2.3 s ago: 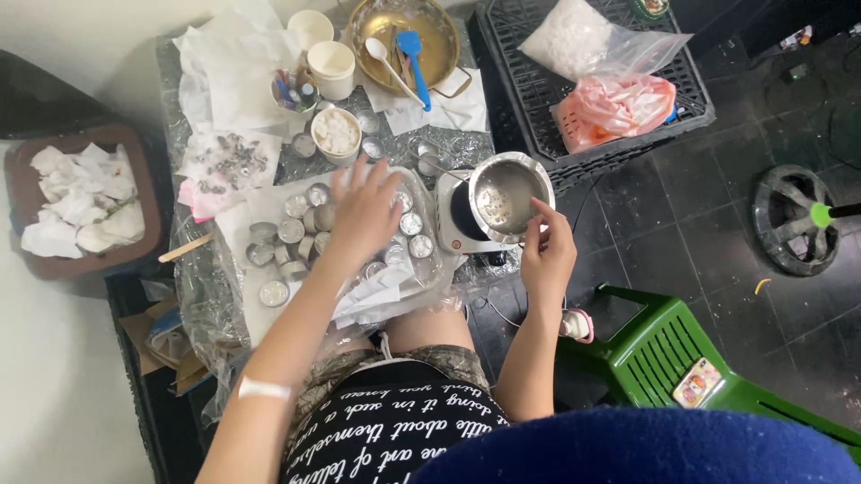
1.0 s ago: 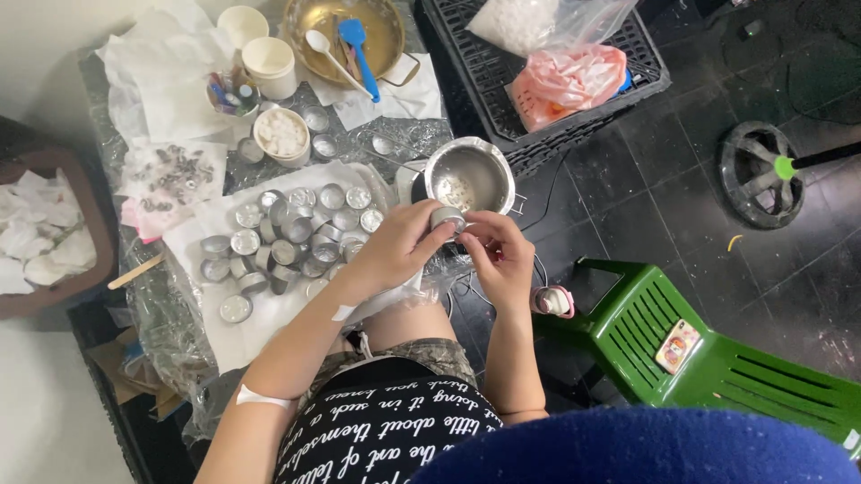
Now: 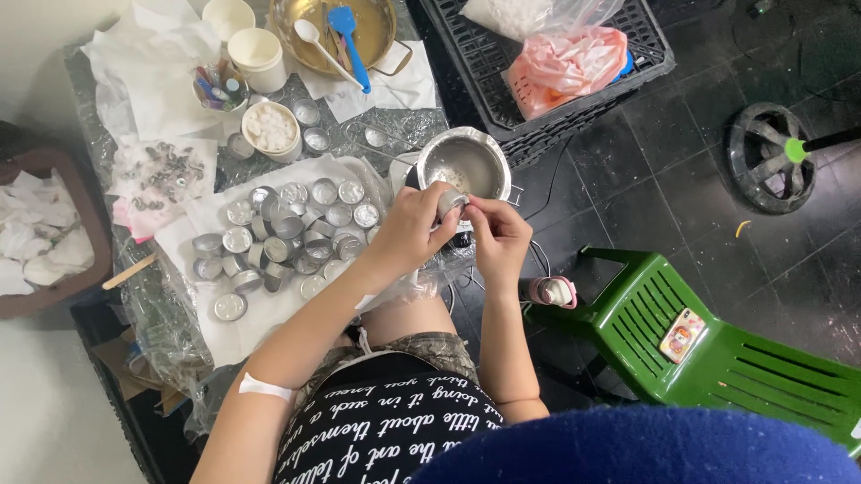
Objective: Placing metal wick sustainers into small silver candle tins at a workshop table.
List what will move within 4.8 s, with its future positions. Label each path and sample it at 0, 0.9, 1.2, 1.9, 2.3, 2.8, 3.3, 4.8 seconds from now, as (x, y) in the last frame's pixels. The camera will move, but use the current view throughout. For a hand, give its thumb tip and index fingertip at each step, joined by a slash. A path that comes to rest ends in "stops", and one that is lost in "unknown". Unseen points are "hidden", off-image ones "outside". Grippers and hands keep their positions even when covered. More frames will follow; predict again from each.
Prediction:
left hand: (458, 215)/(453, 193) (456, 209)/(454, 189) (450, 204)/(448, 193) (442, 197)/(448, 186) (446, 205)/(449, 202) stops
right hand: (470, 208)/(470, 199) (465, 198)/(466, 188) (494, 180)/(493, 169) (468, 210)/(470, 204) (468, 207)/(467, 202) (469, 208)/(470, 204) (506, 198)/(499, 172) (488, 191)/(492, 182)

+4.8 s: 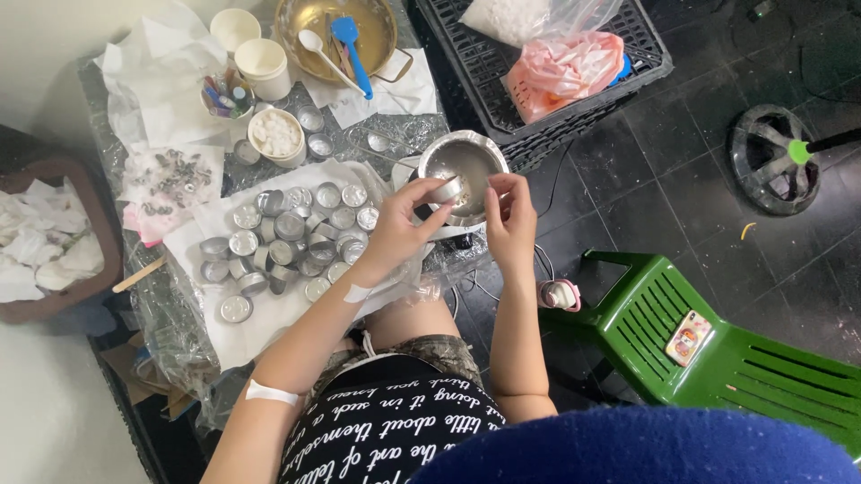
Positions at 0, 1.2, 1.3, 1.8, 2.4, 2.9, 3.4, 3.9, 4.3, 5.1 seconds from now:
small silver candle tin: (447, 190) (457, 197) (456, 195) (460, 192) (461, 187) (466, 188) (468, 183) (466, 184) (453, 183) (435, 191)
left hand: (449, 209)/(450, 191) (458, 216)/(451, 196) (457, 215)/(452, 193) (460, 212)/(460, 189) (457, 204)/(459, 182) (465, 205)/(465, 182) (467, 201)/(469, 178) (464, 202)/(466, 181) (454, 201)/(451, 182) (432, 204)/(432, 186)
right hand: (487, 191)/(490, 182) (473, 205)/(477, 197) (472, 206)/(473, 199) (475, 202)/(476, 198) (471, 200)/(474, 201) (482, 195)/(484, 194) (478, 195)/(482, 195) (478, 193)/(481, 195) (492, 188)/(496, 184) (488, 190)/(490, 185)

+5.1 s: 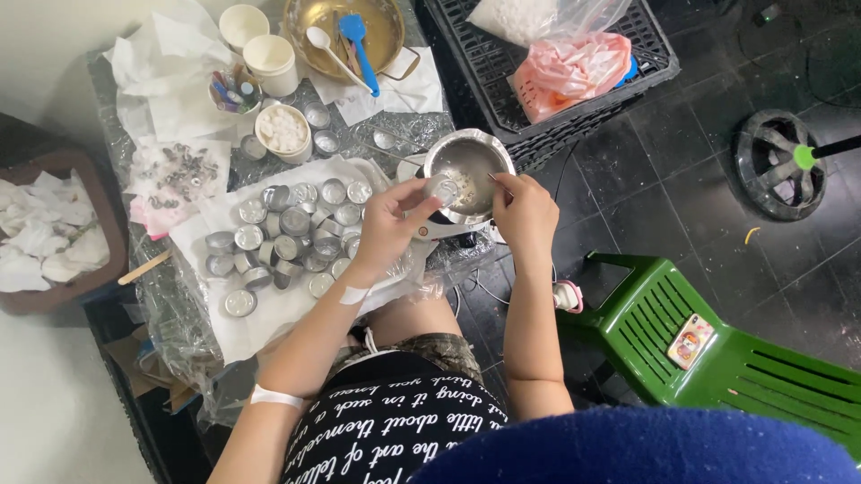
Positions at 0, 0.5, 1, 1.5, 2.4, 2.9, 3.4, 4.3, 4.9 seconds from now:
small silver candle tin: (441, 190) (438, 183) (448, 187) (463, 194) (461, 204) (460, 203) (458, 198) (457, 201) (460, 193)
left hand: (438, 202)/(438, 184) (429, 195)/(442, 187) (434, 203)/(447, 191) (456, 217)/(457, 206) (458, 229)/(449, 222) (453, 229)/(445, 223) (431, 194)/(447, 201) (442, 212)/(438, 212) (454, 212)/(442, 213)
right hand: (494, 189)/(496, 184) (504, 189)/(500, 171) (500, 195)/(505, 193) (477, 214)/(482, 209) (480, 221)/(484, 217) (480, 220)/(483, 217) (476, 219)/(482, 215) (456, 228)/(462, 225) (466, 220)/(470, 218)

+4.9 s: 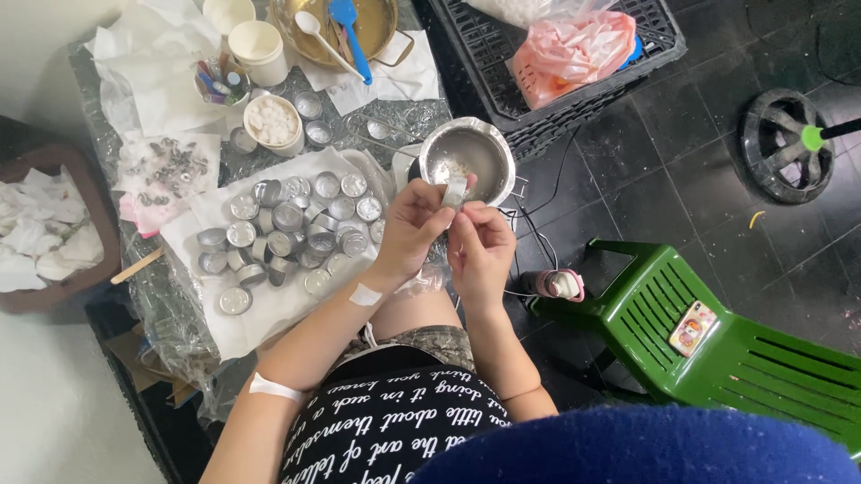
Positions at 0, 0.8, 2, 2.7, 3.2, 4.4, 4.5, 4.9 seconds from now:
small silver candle tin: (455, 191) (414, 186) (251, 113) stops
small silver candle tin: (318, 132) (318, 132) (318, 132) (386, 203) (382, 207) (392, 236) (389, 243) (378, 246)
paper cup of white wax: (273, 124) (273, 124) (253, 147) (224, 172) stops
left hand: (450, 210)/(437, 210) (397, 191)/(411, 187) (316, 147)/(310, 136) (360, 198)/(373, 195) (388, 232)/(368, 186) (396, 254)/(364, 217) (400, 257)/(362, 234) (391, 259)/(350, 243)
right hand: (462, 218)/(466, 215) (485, 178)/(491, 171) (491, 185)/(483, 180) (402, 211)/(399, 209) (410, 208)/(404, 209) (468, 178)/(474, 175) (467, 180)/(472, 176) (461, 181)/(473, 180)

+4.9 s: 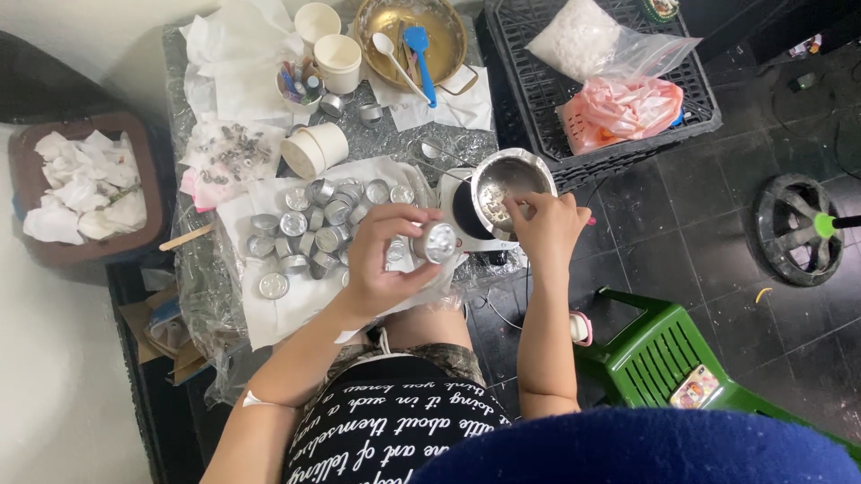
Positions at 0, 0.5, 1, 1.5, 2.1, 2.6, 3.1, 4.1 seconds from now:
small silver candle tin: (332, 104) (332, 104) (332, 104) (335, 97) (338, 91) (392, 158) (419, 210) (484, 207)
small silver candle tin: (437, 242) (367, 225) hidden hidden hidden hidden hidden hidden
paper cup of white wax: (315, 149) (315, 149) (326, 139) (352, 127) stops
left hand: (445, 257)/(418, 233) (390, 238)/(380, 202) (341, 156)/(321, 123) (375, 116)/(380, 103) (336, 108)/(332, 98) (372, 158)/(395, 155) (398, 205)/(420, 192) (458, 224)/(464, 213)
right hand: (507, 199)/(517, 201) (506, 195)/(513, 197) (501, 193)/(503, 181) (501, 193)/(502, 183) (498, 194)/(499, 183) (478, 197)/(478, 191) (439, 232)/(441, 217) (513, 230)/(509, 218)

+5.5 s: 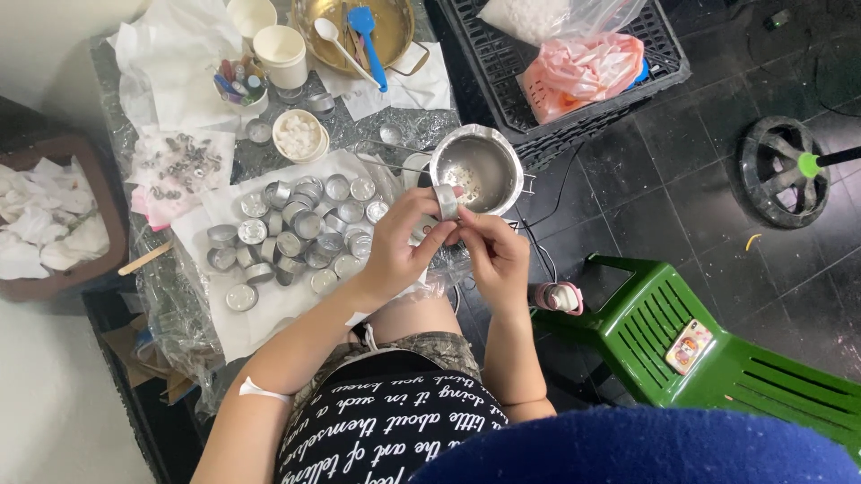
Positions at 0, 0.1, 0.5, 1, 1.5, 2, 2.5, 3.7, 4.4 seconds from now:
small silver candle tin: (445, 202) (447, 201) (445, 203) (449, 197) (458, 198) (475, 188) (471, 193) stops
left hand: (452, 222)/(448, 212) (452, 225)/(446, 210) (455, 224)/(450, 223) (455, 219)/(445, 217) (465, 225)/(456, 225) (467, 210)/(465, 200) (474, 219)/(469, 209) stops
right hand: (462, 230)/(460, 211) (463, 230)/(461, 205) (463, 227)/(459, 211) (466, 223)/(463, 201) (477, 217)/(473, 210) (484, 215)/(496, 186) (484, 221)/(490, 199) (479, 221)/(478, 204) (485, 215)/(482, 207)

